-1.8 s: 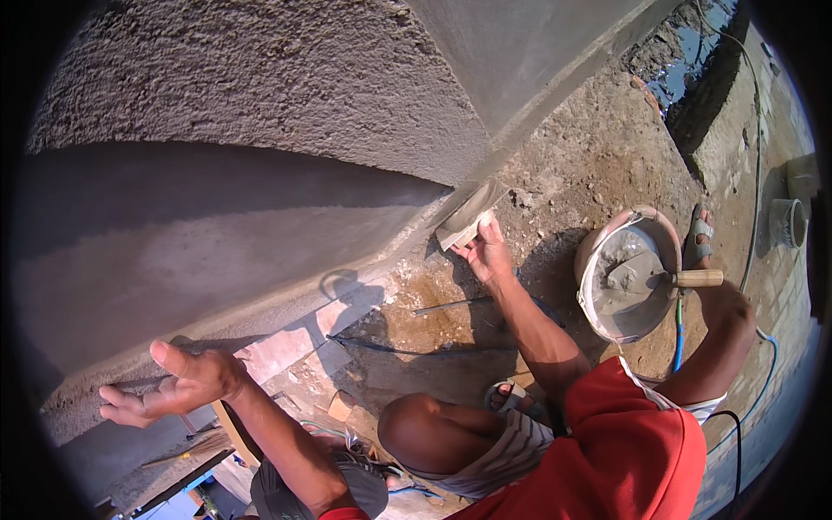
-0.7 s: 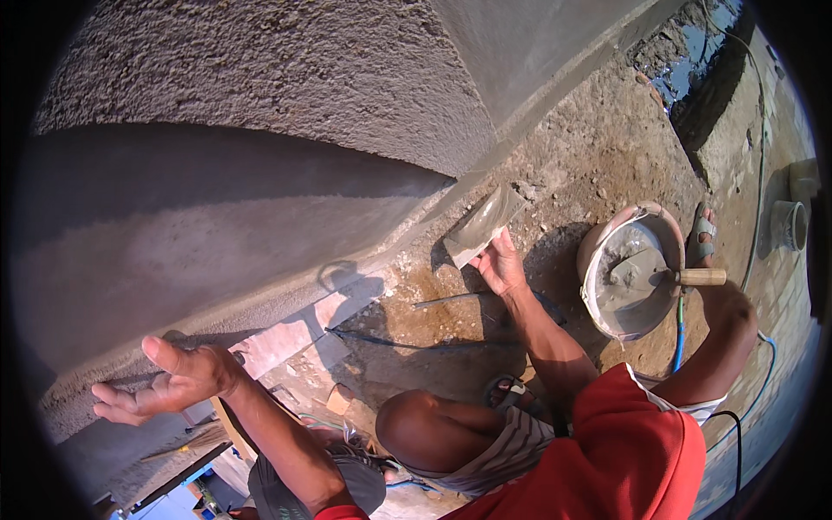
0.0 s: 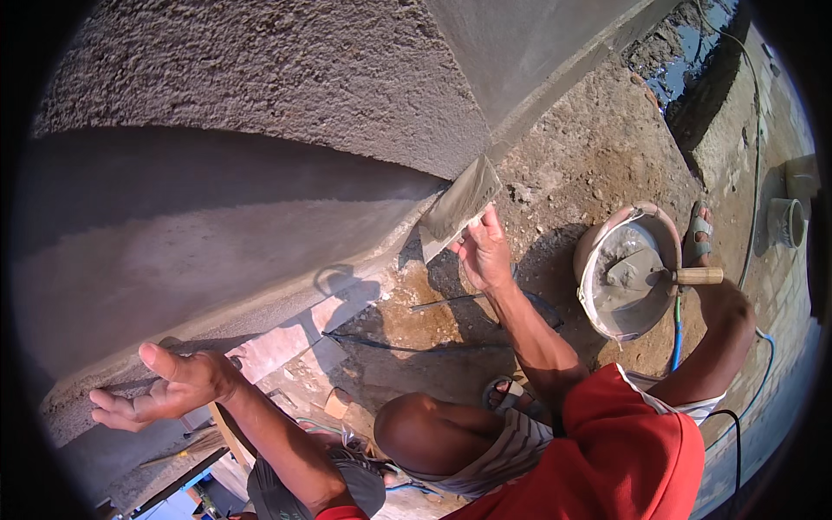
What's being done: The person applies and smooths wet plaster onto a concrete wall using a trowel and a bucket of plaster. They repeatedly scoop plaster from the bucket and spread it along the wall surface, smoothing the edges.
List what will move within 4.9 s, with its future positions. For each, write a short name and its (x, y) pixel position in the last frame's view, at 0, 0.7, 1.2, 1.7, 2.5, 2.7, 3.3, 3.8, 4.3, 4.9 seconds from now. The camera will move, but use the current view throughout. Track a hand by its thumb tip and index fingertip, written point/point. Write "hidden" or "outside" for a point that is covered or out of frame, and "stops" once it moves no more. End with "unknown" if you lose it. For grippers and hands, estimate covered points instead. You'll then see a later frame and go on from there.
flat plaster-coated smoothing sheet: (459, 209) (435, 233) (414, 235) (452, 232) (419, 267) (437, 266) (412, 254) (417, 277) (426, 239) (452, 244)
right hand: (479, 221)/(477, 197) (452, 241)/(453, 223) (424, 253)/(430, 235) (464, 240)/(464, 222) (435, 276)/(432, 251) (449, 273)/(447, 254) (420, 263)/(425, 246) (428, 288)/(428, 265) (441, 249)/(443, 232) (465, 256)/(461, 235)

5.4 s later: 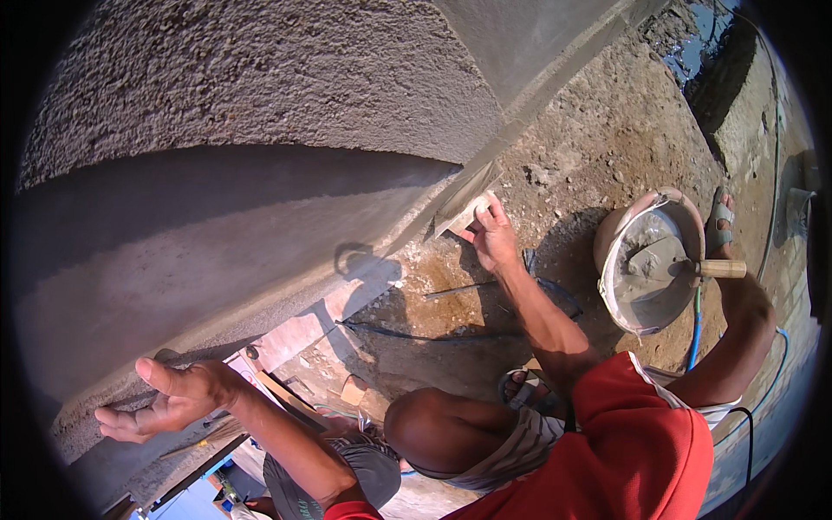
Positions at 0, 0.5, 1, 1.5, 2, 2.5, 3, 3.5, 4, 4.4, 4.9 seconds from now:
flat plaster-coated smoothing sheet: (467, 201) (479, 216) (494, 174) (467, 179) (518, 161) (504, 155) (523, 192) (480, 214) (461, 204) (436, 243) (484, 196)
right hand: (480, 209)/(481, 191) (493, 229)/(487, 205) (510, 181)/(507, 165) (487, 192)/(489, 170) (535, 169)/(529, 155) (523, 159)/(521, 145) (541, 211)/(530, 179) (494, 223)/(491, 204) (475, 213)/(475, 194) (460, 252)/(456, 225) (499, 204)/(495, 187)

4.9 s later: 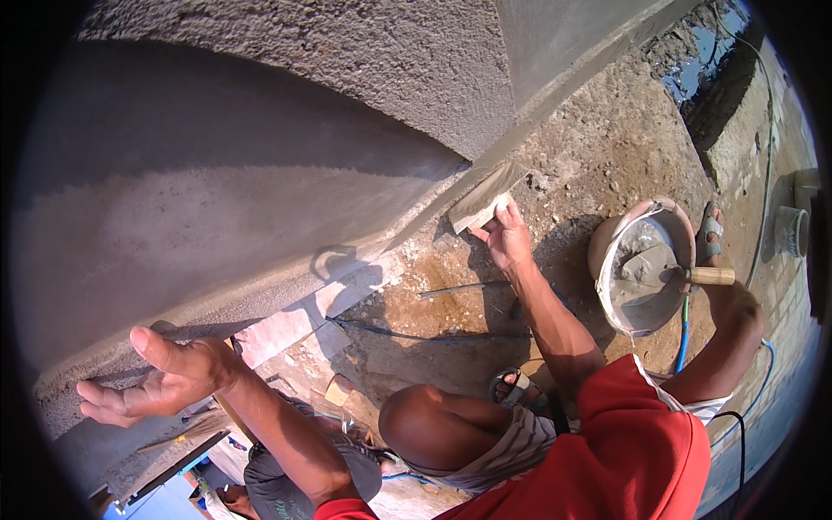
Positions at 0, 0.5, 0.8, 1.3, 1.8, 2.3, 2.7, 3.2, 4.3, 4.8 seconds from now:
flat plaster-coated smoothing sheet: (485, 198) (461, 197) (472, 230) (438, 235) (412, 239) (459, 227) (449, 214) (443, 254) (404, 258) (437, 239)
right hand: (499, 206)/(496, 190) (481, 210)/(481, 188) (484, 242)/(480, 221) (452, 244)/(452, 225) (426, 254)/(428, 233) (473, 235)/(471, 218) (464, 223)/(463, 205) (455, 262)/(454, 244) (422, 273)/(421, 249) (453, 247)/(452, 229)

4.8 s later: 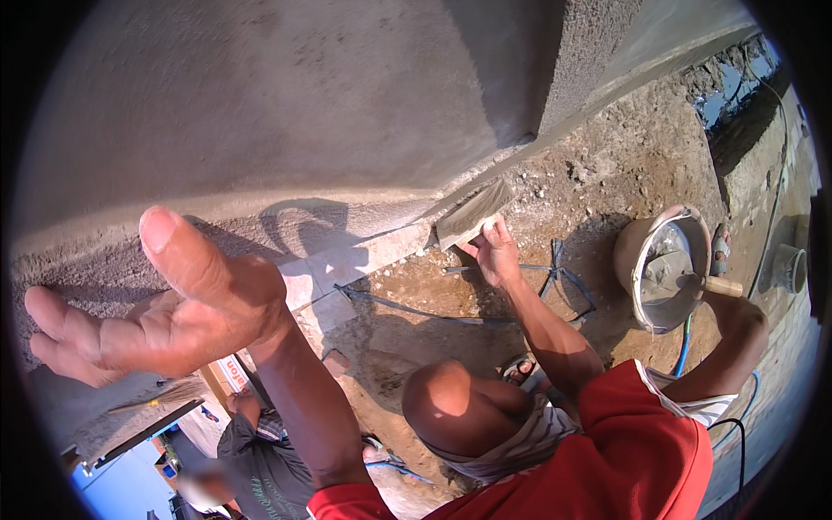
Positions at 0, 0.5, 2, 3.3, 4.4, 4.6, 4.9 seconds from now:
flat plaster-coated smoothing sheet: (472, 214) (465, 205) (546, 169) (457, 220) (496, 219) (484, 213) (470, 206)
left hand: (176, 182)/(50, 250) (162, 188)/(40, 266) (148, 195)/(39, 263) (168, 192)/(84, 218) (151, 190)/(46, 261) (157, 191)/(48, 259) (158, 190)/(50, 254)
right hand: (488, 224)/(488, 207) (479, 220)/(478, 200) (558, 179)/(553, 164) (470, 230)/(468, 214) (509, 234)/(507, 218) (495, 225)/(493, 211) (483, 214)/(481, 200)

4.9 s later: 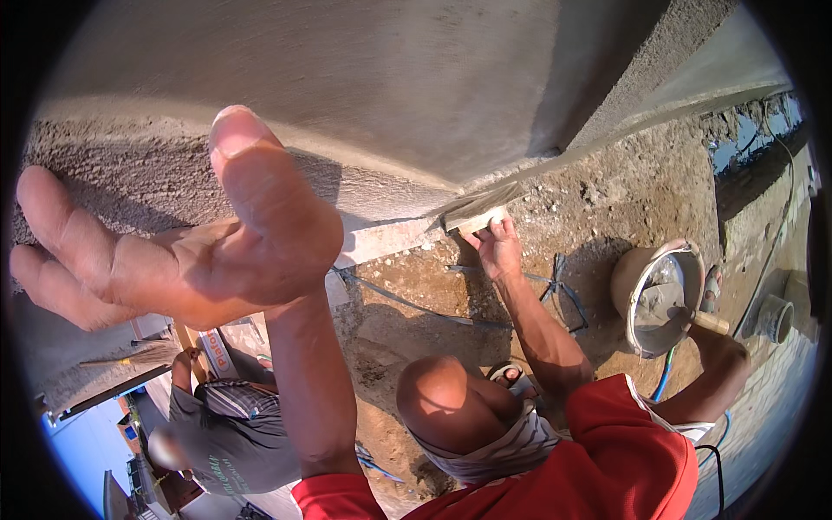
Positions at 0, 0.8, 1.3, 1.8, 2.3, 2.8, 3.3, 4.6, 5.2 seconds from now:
flat plaster-coated smoothing sheet: (481, 208) (497, 227) (485, 211) (473, 212) (530, 208) (516, 193) (556, 211) (548, 218) (488, 211)
left hand: (231, 98)/(66, 142) (213, 91)/(129, 168) (225, 96)/(130, 157) (220, 107)/(130, 188) (220, 90)/(95, 163) (230, 94)/(82, 145) (233, 101)/(92, 147) (284, 90)/(58, 125) (217, 121)/(106, 94)
right hand: (493, 218)/(492, 205) (512, 239)/(510, 224) (496, 224)/(497, 207) (487, 230)/(486, 209) (536, 222)/(535, 207) (528, 206)/(528, 188) (563, 227)/(560, 206) (559, 240)/(554, 212) (492, 227)/(494, 207)

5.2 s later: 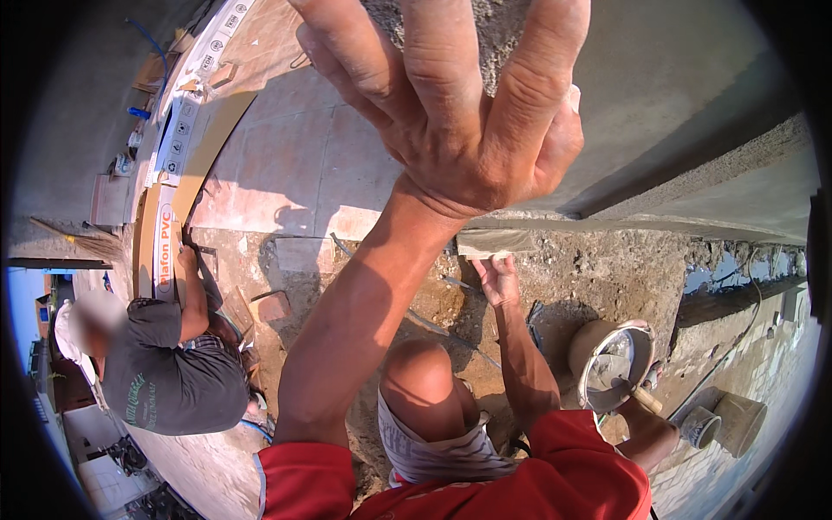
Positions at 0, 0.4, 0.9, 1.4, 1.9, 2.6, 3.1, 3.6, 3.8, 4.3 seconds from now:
flat plaster-coated smoothing sheet: (495, 243) (493, 239) (552, 257) (504, 267) (459, 264) (464, 256) (496, 317) (552, 285) (570, 274) (590, 242)
left hand: (520, 64)/outside (526, 64)/outside (593, 63)/outside (667, 87)/outside (689, 50)/outside (666, 104)/(633, 16) (528, 33)/outside (529, 80)/outside (523, 72)/outside (513, 54)/outside
right hand: (494, 258)/(501, 242) (493, 253)/(500, 239) (551, 283)/(552, 252) (527, 309)/(516, 293) (511, 318)/(501, 305) (498, 310)/(487, 300) (489, 289)/(477, 278) (559, 301)/(552, 283) (571, 288)/(570, 268) (592, 254)/(597, 244)

